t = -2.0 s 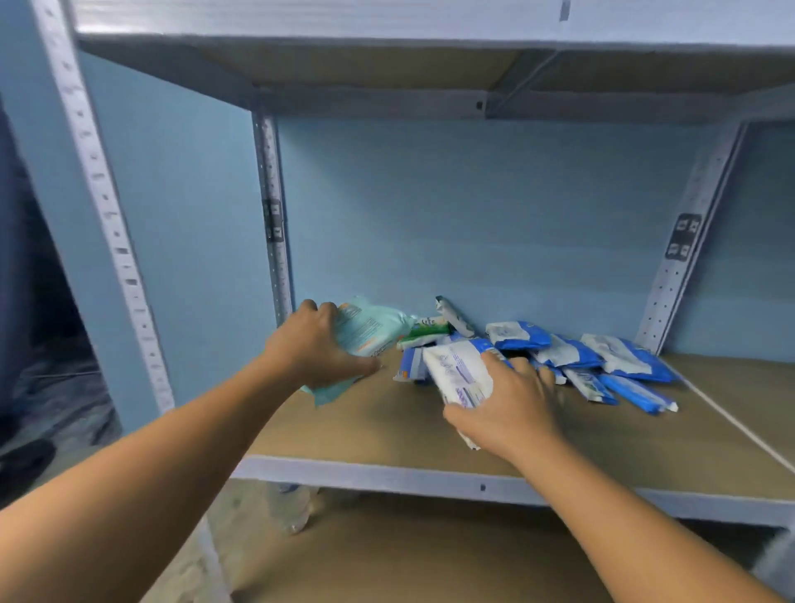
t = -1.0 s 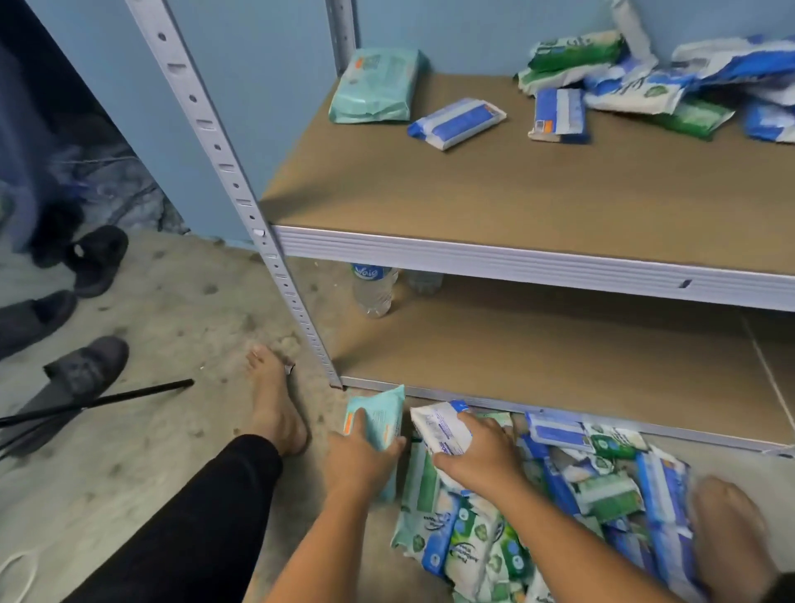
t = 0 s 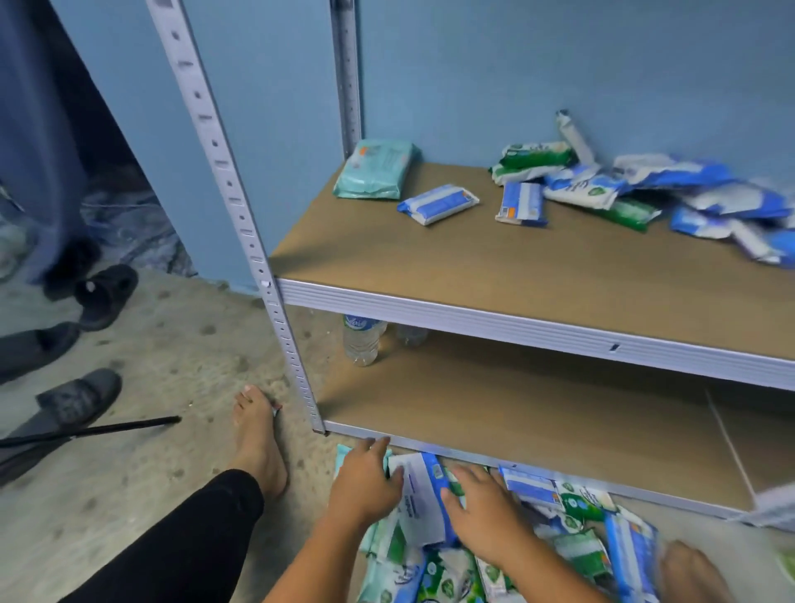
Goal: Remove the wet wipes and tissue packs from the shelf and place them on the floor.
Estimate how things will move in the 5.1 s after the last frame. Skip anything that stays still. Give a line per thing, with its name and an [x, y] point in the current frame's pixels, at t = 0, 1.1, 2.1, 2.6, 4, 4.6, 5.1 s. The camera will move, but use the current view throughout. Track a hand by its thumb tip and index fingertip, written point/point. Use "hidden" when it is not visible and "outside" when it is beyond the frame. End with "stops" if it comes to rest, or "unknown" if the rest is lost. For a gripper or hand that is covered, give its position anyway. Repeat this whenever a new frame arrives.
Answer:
small blue tissue pack: [439, 204] [456, 198] [452, 224] [502, 300] outside hidden hidden
small blue tissue pack: [522, 203] [522, 201] [538, 235] [588, 329] [547, 564] hidden hidden
left hand: [401, 463]/[386, 433] [464, 210]/[461, 195] [461, 228]/[441, 208] [523, 320]/[493, 297] [465, 562]/[448, 525] [474, 337]/[468, 302] [417, 178]/[377, 157]
right hand: [443, 485]/[448, 460] [524, 216]/[522, 206] [544, 241]/[557, 235] [598, 353]/[617, 354] [557, 576]/[560, 540] [565, 345]/[550, 331] [497, 218]/[495, 216]

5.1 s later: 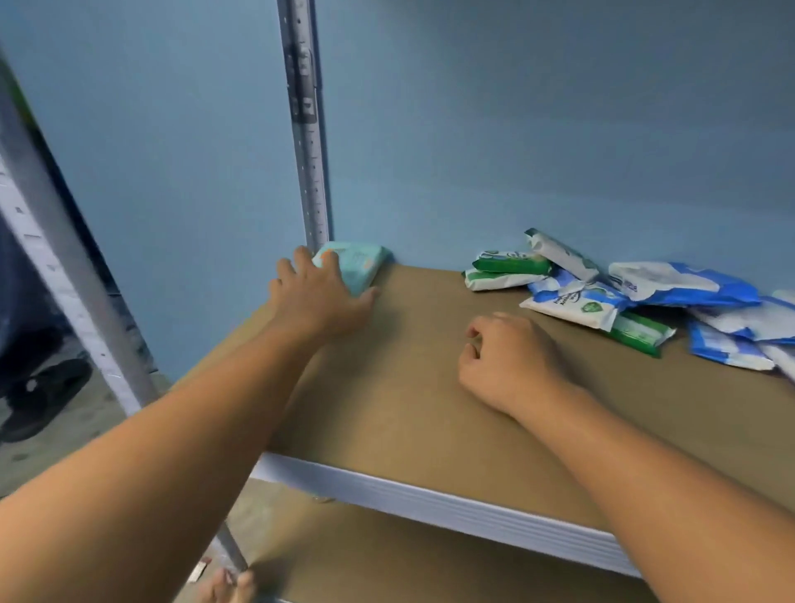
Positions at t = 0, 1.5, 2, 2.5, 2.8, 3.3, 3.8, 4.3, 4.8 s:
teal wet wipes pack: [349, 266] [486, 320] [489, 320] outside outside outside outside outside outside
large white and blue wipes pack: [682, 285] [670, 280] [706, 274] outside outside outside outside outside outside
left hand: [375, 290]/[333, 264] [527, 334]/[473, 287] [520, 336]/[478, 294] outside/[577, 436] outside outside outside outside [594, 510]/[573, 421]
right hand: [470, 342]/[469, 337] [618, 294]/[685, 278] [648, 298]/[705, 289] outside outside outside outside outside [791, 481]/[771, 418]

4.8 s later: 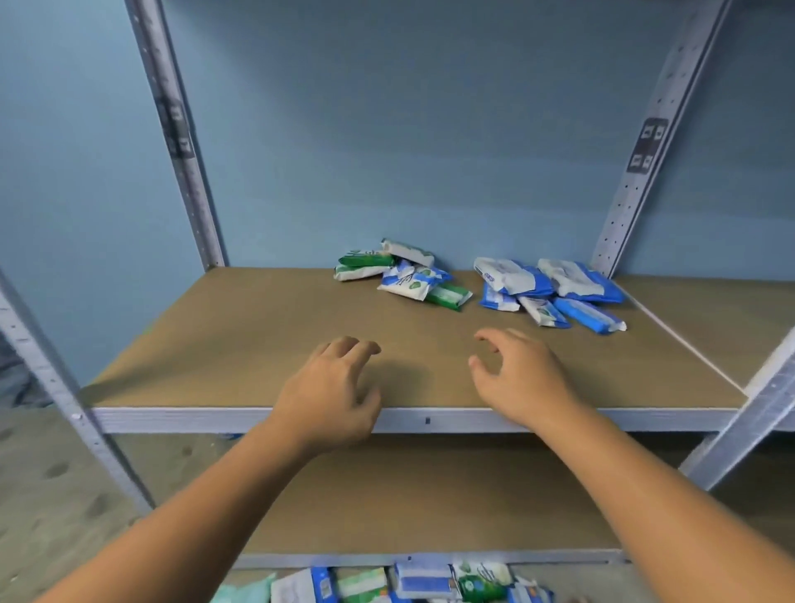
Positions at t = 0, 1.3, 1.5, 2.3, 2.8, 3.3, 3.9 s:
small white and blue wipes pack: [411, 282] [391, 295] [394, 288] [371, 248] [363, 264] [357, 300] outside
small green wipes pack: [450, 296] [449, 304] [452, 304] [410, 245] [413, 261] [445, 293] outside
small green and white wipes pack: [365, 259] [365, 259] [365, 259] [365, 259] [375, 275] [375, 313] outside
small white and green wipes pack: [407, 252] [407, 252] [407, 252] [407, 252] [402, 272] [421, 310] outside
left hand: [374, 389]/[376, 349] [396, 300]/[384, 291] [394, 298]/[389, 278] [367, 262]/[358, 249] [372, 281]/[347, 268] [372, 322]/[339, 316] outside
right hand: [471, 357]/[475, 330] [449, 312]/[461, 305] [450, 310]/[463, 307] [422, 256]/[418, 242] [406, 274]/[426, 266] [422, 324]/[453, 299] outside

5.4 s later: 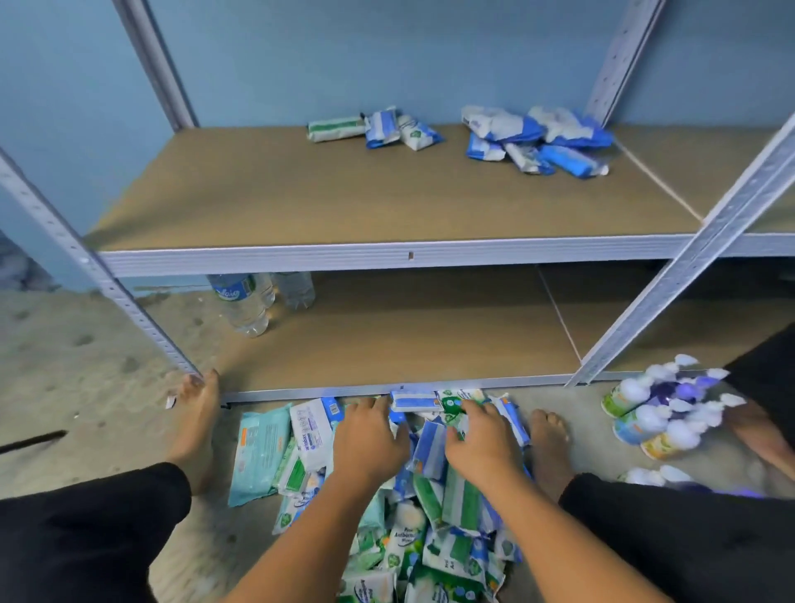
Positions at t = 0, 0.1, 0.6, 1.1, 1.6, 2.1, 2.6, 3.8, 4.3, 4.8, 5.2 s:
small green and white wipes pack: [335, 128] [335, 128] [335, 128] [335, 128] [350, 132] [338, 179] [390, 304] [400, 482] hidden hidden hidden
small white and blue wipes pack: [419, 134] [419, 134] [419, 134] [419, 134] [415, 132] [446, 164] [489, 304] [468, 458] stops
left hand: [402, 420]/[389, 398] [409, 386]/[399, 365] [371, 225]/[370, 207] [347, 140]/[351, 124] [346, 134]/[346, 128] [331, 182]/[334, 161] [401, 325]/[383, 286] [401, 493]/[393, 466] [420, 438]/[407, 405] [432, 242]/[424, 210] [449, 181]/[443, 161]
right hand: [450, 426]/[462, 405] [457, 390]/[465, 374] [466, 200]/[470, 179] [419, 138]/[423, 131] [410, 140]/[428, 143] [441, 188]/[457, 184] [485, 325]/[498, 314] [461, 494]/[475, 449] [479, 405]/[485, 380] [505, 228]/[507, 201] [509, 179]/[523, 165]

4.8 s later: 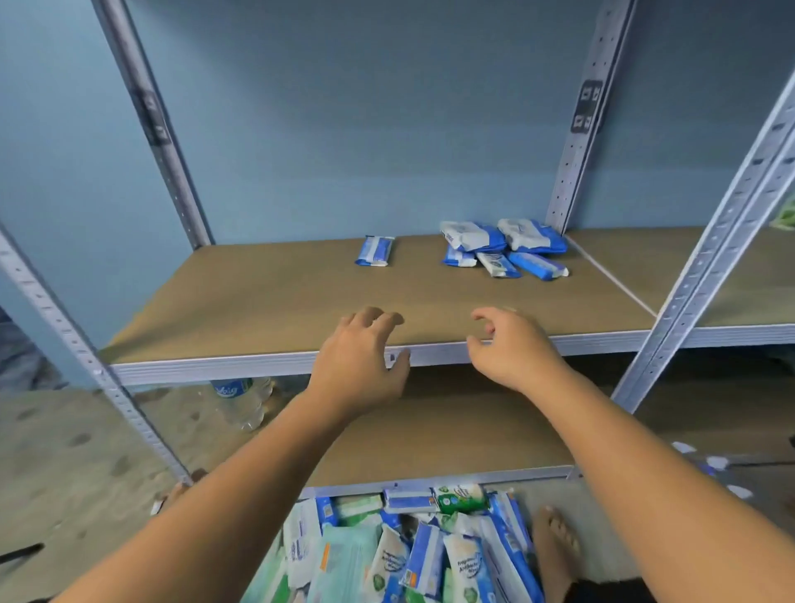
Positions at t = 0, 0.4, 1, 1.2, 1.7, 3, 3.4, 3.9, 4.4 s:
small blue tissue pack: [375, 251] [375, 251] [375, 250] [373, 257] [389, 268] outside outside outside outside
small white and blue wipes pack: [497, 265] [497, 265] [490, 266] [480, 272] [460, 276] outside outside outside outside
left hand: [404, 351]/[398, 322] [423, 291]/[419, 272] [396, 269]/[382, 244] [396, 265]/[379, 260] [388, 272]/[374, 267] outside outside outside outside
right hand: [469, 336]/[471, 310] [478, 285]/[490, 272] [481, 274]/[500, 270] [480, 283]/[494, 271] [452, 282]/[475, 288] outside outside outside [466, 594]/[466, 567]

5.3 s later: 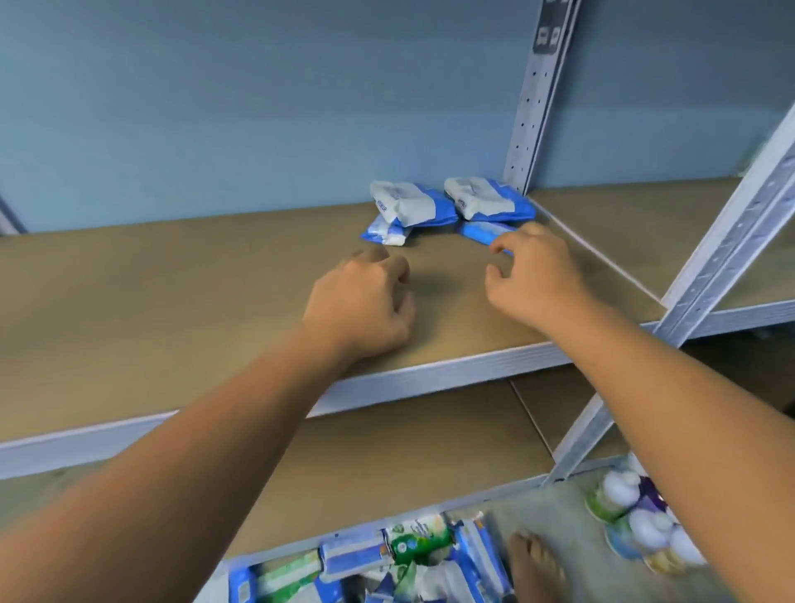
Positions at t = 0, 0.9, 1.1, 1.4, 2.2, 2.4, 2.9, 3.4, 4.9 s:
small blue tissue pack: [386, 231] [393, 235] [388, 231] [367, 241] [329, 520] outside outside outside hidden
bright blue tissue pack: [488, 234] [481, 248] [479, 251] [474, 260] [491, 420] [483, 594] outside outside hidden
left hand: [406, 296]/[402, 282] [399, 248]/[391, 228] [404, 241]/[391, 237] [376, 243]/[342, 235] [329, 579]/[306, 515] outside outside outside [392, 390]/[380, 352]
right hand: [495, 271]/[494, 254] [483, 250]/[504, 253] [481, 256]/[499, 248] [471, 259]/[490, 264] [481, 445]/[506, 414] outside outside outside [458, 330]/[476, 333]

